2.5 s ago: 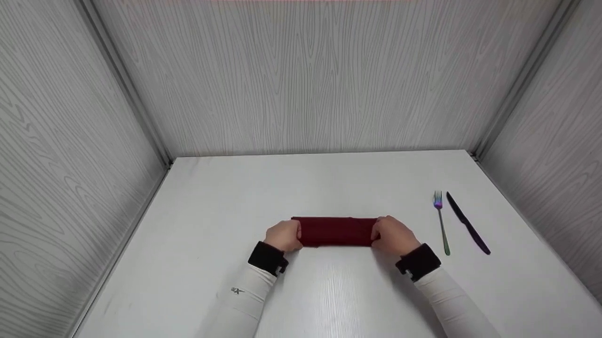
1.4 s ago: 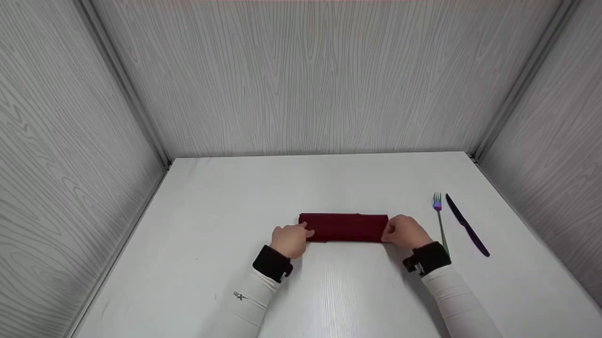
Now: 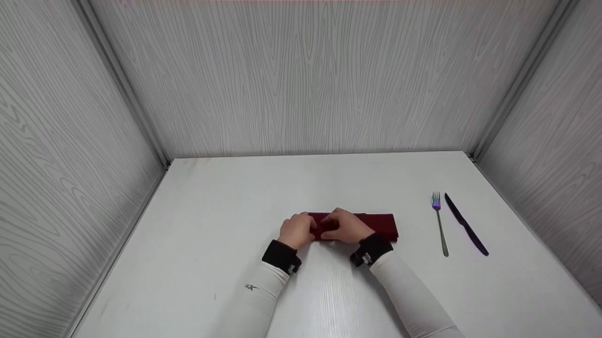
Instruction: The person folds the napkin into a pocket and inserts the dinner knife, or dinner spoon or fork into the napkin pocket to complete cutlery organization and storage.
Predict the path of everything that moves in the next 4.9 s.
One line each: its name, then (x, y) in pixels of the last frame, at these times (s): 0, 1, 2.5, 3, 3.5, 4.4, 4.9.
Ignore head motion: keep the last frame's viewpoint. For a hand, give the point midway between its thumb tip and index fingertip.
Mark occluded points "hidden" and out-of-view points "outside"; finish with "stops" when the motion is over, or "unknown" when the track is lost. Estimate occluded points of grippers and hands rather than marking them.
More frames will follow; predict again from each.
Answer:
right hand: (318, 224) (327, 211) (317, 226) stops

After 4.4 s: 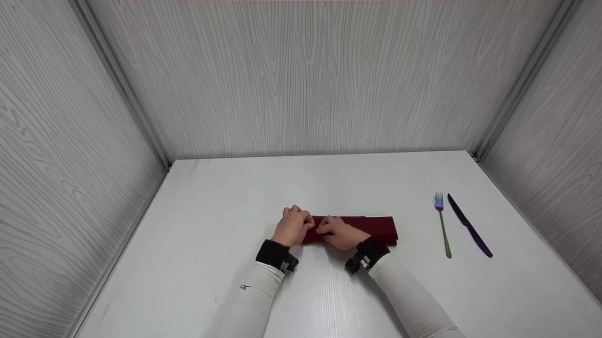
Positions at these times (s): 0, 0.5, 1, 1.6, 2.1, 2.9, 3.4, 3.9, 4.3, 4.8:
left hand: (308, 220) (308, 222) (309, 220) (310, 222) (305, 223) (311, 219) (316, 230) (315, 230) (314, 230) (316, 237)
right hand: (316, 231) (318, 230) (318, 228) (321, 231) (319, 231) (319, 236) (330, 229) (377, 235) stops

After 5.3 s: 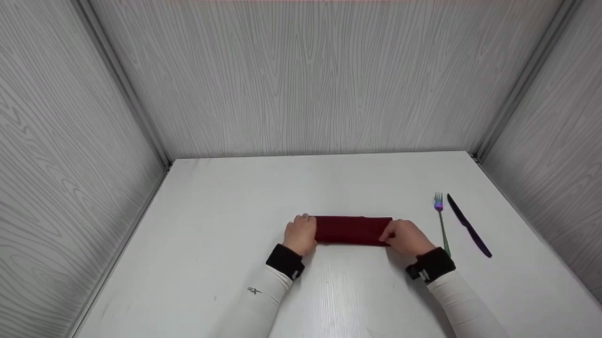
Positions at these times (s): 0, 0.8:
left hand: (309, 229) (316, 218)

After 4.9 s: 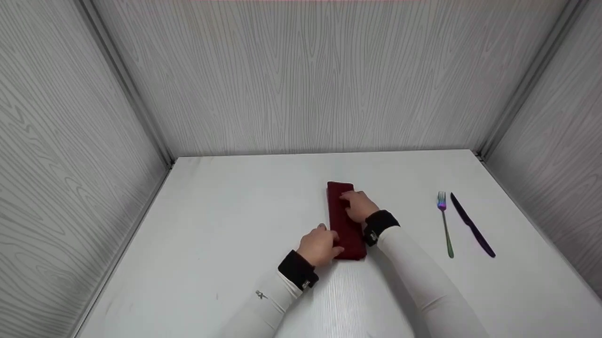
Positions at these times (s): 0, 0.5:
right hand: (340, 197) (359, 198)

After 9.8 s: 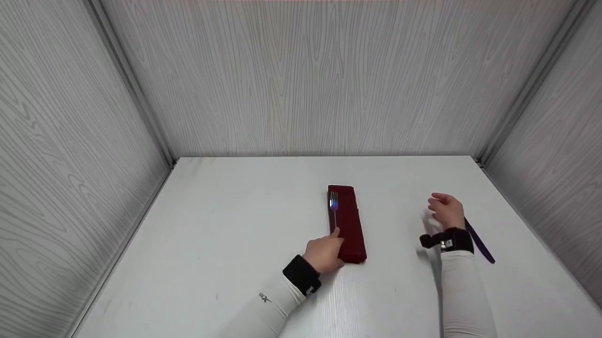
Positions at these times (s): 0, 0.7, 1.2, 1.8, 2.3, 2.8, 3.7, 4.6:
dark purple dinner knife: (472, 232) (468, 225) (468, 226) (466, 225) (457, 207) (413, 192) (355, 205) (355, 178)
left hand: (338, 248) (338, 248) (338, 248) (338, 248) (338, 248) (345, 240) (353, 228) (345, 237)
right hand: (426, 192) (465, 216) (463, 220) (459, 219) (452, 201) (410, 182) (349, 195) (355, 155)

